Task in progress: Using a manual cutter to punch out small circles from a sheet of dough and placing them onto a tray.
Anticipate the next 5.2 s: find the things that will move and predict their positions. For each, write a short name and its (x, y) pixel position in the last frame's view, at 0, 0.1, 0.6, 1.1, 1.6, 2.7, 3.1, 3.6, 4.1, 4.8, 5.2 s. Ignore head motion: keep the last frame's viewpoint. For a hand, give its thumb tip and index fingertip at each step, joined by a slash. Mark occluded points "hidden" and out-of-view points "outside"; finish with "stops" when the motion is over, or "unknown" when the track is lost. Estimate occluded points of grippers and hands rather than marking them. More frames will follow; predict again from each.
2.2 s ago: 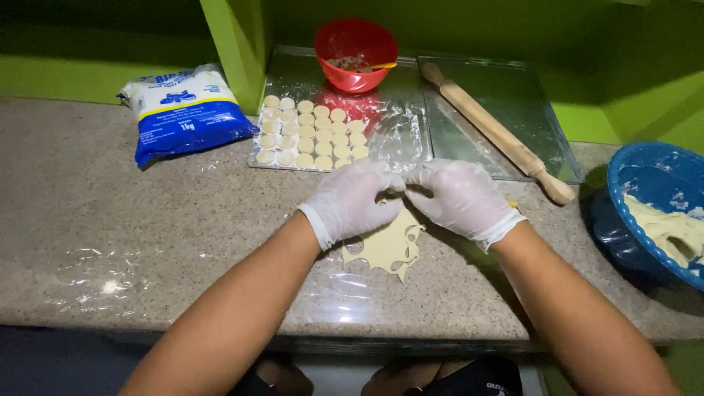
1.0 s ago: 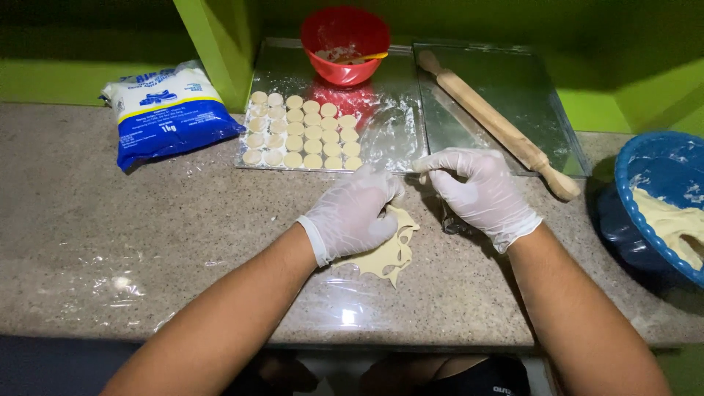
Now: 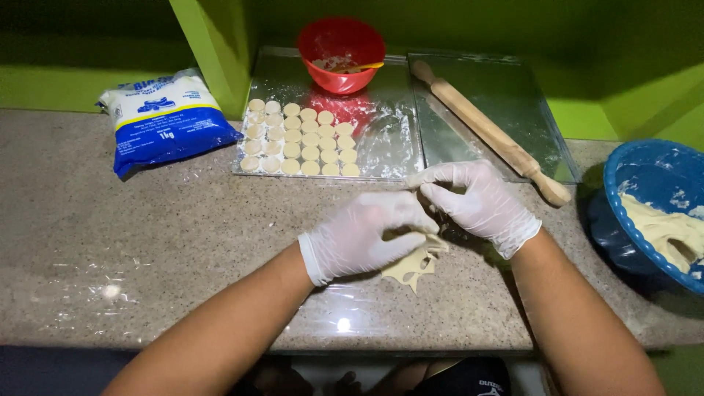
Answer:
perforated dough sheet: (411, 262) (412, 264) (384, 248) (379, 247) (377, 250) (377, 250) (377, 250) (370, 256) (374, 252) (364, 277) (362, 278)
yellow-handled metal dough cutter: (458, 231) (458, 231) (458, 231) (484, 230) (441, 203) (391, 220) (408, 225) (396, 261) (389, 287) (411, 311) (396, 315)
left hand: (424, 234)/(431, 235) (424, 247)/(432, 238) (383, 222)/(388, 218) (377, 196)/(390, 195) (383, 178)/(355, 204) (379, 177)/(343, 206) (382, 187)/(355, 216) (378, 253)/(401, 250) (383, 273)/(401, 255) (375, 265)/(381, 239) (378, 263)/(383, 241)
right hand: (422, 189)/(409, 185) (423, 186)/(407, 181) (435, 190)/(421, 185) (464, 214)/(458, 208) (435, 197)/(420, 179) (394, 216)/(384, 207) (413, 231)/(403, 204) (407, 270)/(386, 227) (395, 281)/(399, 250) (330, 233)/(331, 176) (317, 226)/(325, 178)

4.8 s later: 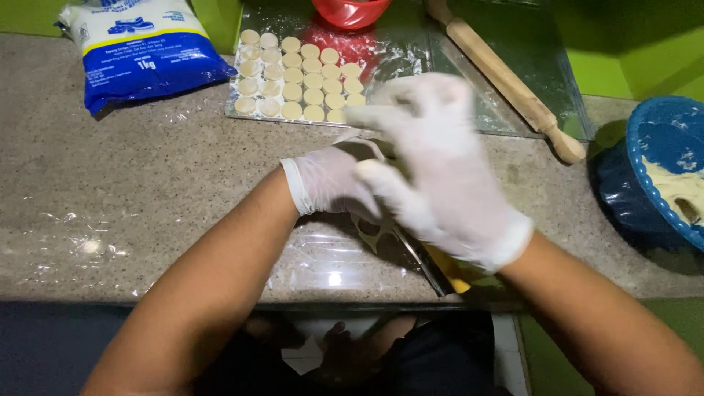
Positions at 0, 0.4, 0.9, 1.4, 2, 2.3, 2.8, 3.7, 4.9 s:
perforated dough sheet: (372, 229) (369, 230) (373, 225) (380, 213) (398, 210) (394, 208) (382, 209) (396, 206) (405, 233)
yellow-handled metal dough cutter: (435, 260) (430, 262) (438, 267) (430, 243) (518, 199) (535, 186) stops
small dough circle: hidden hidden hidden hidden (398, 222) (398, 222) hidden hidden (444, 206)
left hand: (385, 216)/(389, 190) (387, 214)/(391, 193) (382, 209)/(385, 193) (383, 203)/(414, 198) (396, 191)/(412, 183) (398, 176)/(411, 170) (397, 173)/(407, 167) (397, 169)/(410, 173) (439, 230)/(438, 223)
right hand: (364, 171)/(351, 112) (337, 168)/(337, 118) (348, 147)/(355, 104) (397, 242)/(382, 170) (511, 168)/(512, 141) (477, 183)/(491, 153) (387, 227)/(389, 205) (420, 255)/(412, 230) (441, 209)/(448, 193)

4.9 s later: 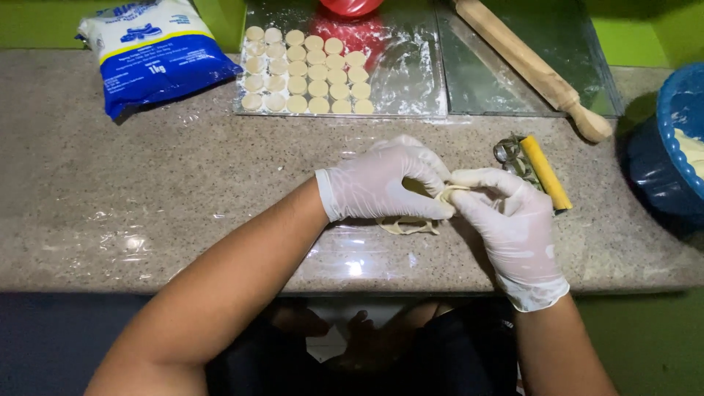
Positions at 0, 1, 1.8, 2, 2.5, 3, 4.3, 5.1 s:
perforated dough sheet: (412, 219) (422, 219) (421, 210) (418, 215) (424, 204) (425, 208) (418, 204) (406, 218)
small dough circle: (453, 190) (483, 183) (448, 180) (446, 189) (459, 191) (371, 39) (351, 43) (351, 43)
left hand: (446, 214)/(445, 207) (445, 212)/(449, 203) (451, 186)/(446, 187) (445, 200)/(439, 197) (439, 215)/(440, 188) (430, 222)/(440, 200) (414, 183)/(413, 174) (415, 178)/(410, 169)
right hand: (450, 193)/(457, 177) (481, 180)/(486, 165) (455, 181)/(453, 179) (441, 184)/(444, 183) (456, 182)/(460, 170) (365, 39)/(367, 32) (411, 48)/(409, 50) (425, 215)/(431, 176)

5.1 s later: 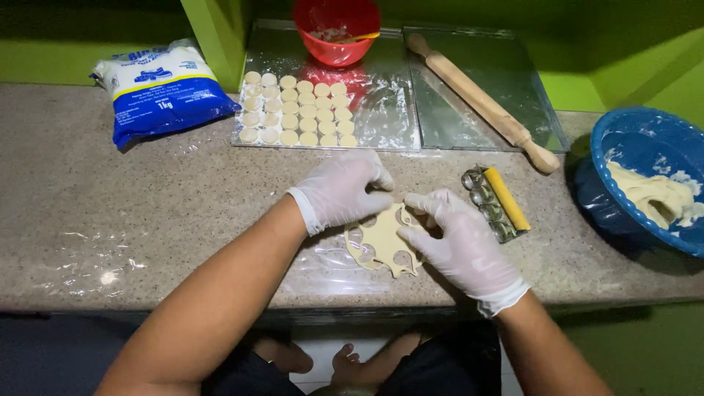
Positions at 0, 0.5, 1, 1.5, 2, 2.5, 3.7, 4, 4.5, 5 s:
perforated dough sheet: (385, 238) (386, 236) (388, 239) (385, 241) (409, 209) (401, 210) (401, 219) (400, 222) stops
yellow-handled metal dough cutter: (496, 204) (496, 204) (482, 201) (490, 196) (490, 196) (490, 196) (447, 197) (436, 197) (436, 196) (422, 196)
left hand: (392, 202)/(388, 195) (374, 195)/(354, 206) (391, 214)/(395, 208) (400, 221)/(405, 211) (404, 187)/(407, 182) (393, 173)/(387, 181) (404, 202)/(420, 167) (400, 205)/(419, 186) (403, 209)/(411, 193) (403, 208)/(411, 193)
right hand: (401, 234)/(406, 200) (479, 185)/(478, 175) (496, 193)/(507, 176) (393, 240)/(405, 198) (433, 200)/(432, 196) (436, 194)/(437, 182) (456, 203)/(451, 178) (441, 202)/(435, 182) (442, 201)/(436, 180) (425, 200)/(422, 180)

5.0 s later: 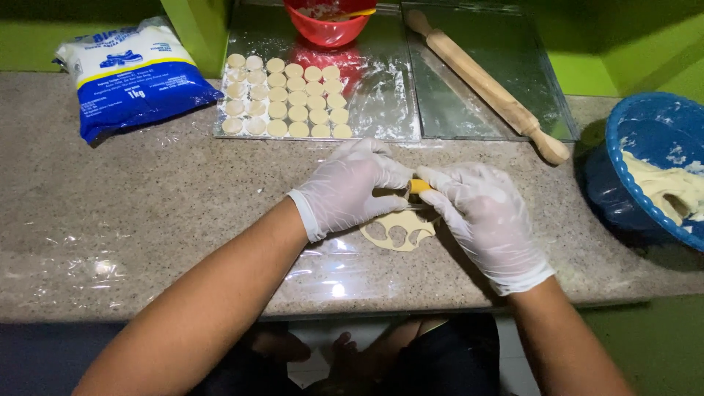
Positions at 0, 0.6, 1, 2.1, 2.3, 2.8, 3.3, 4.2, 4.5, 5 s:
perforated dough sheet: (398, 222) (389, 220) (399, 213) (410, 213) (410, 212) (400, 210) (400, 214) (392, 195) (394, 196) (390, 207)
yellow-handled metal dough cutter: (425, 192) (421, 222) (472, 196) (466, 174) (476, 180) (462, 171) stops
small dough circle: hidden hidden hidden hidden hidden (402, 201) (404, 191) (408, 168) (414, 167) (412, 174)
left hand: (403, 202)/(410, 186) (393, 202)/(411, 164) (383, 204)/(398, 186) (409, 215)/(401, 195) (404, 213)/(407, 189) (393, 183)/(377, 175) (402, 195)/(397, 178) (397, 169)/(396, 148) (408, 191)/(420, 152) (409, 186)/(413, 187)
right hand: (427, 195)/(424, 173) (420, 206)/(421, 187) (465, 176)/(465, 150) (449, 169)/(440, 150) (460, 163)/(454, 151) (460, 139)/(453, 134) (448, 144)/(444, 138) (403, 176)/(409, 160) (416, 169)/(408, 152) (412, 186)/(400, 156)

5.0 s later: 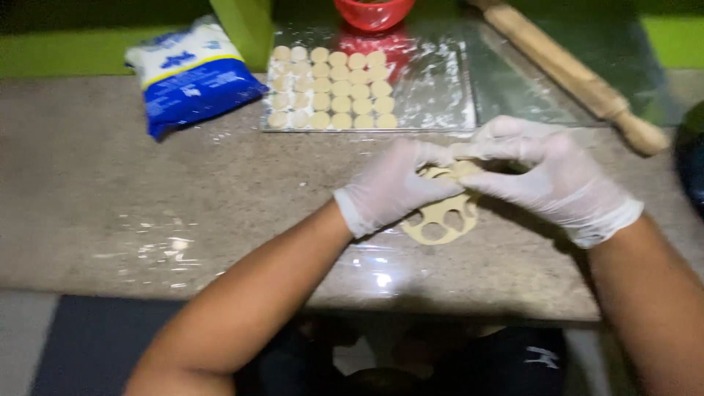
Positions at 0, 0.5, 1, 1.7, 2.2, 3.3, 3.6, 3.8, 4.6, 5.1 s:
small dough circle: (466, 171) (476, 165) (501, 142) (463, 154) (452, 148) (419, 108) (411, 97) (394, 110) (402, 117) (402, 117)
left hand: (462, 185)/(468, 185) (460, 183)/(467, 182) (476, 189)/(481, 149) (459, 153)/(467, 158) (459, 143)/(459, 124) (447, 216)/(462, 188) (336, 35)/(362, 60) (346, 47)/(361, 72) (389, 92)/(390, 102) (440, 189)/(442, 184)
right hand: (466, 185)/(453, 151) (470, 169)/(468, 158) (498, 145)/(501, 130) (468, 156)/(466, 128) (456, 156)/(457, 114) (505, 140)/(498, 125) (407, 105)/(403, 88) (396, 111)/(389, 95) (415, 108)/(409, 96) (468, 225)/(457, 186)

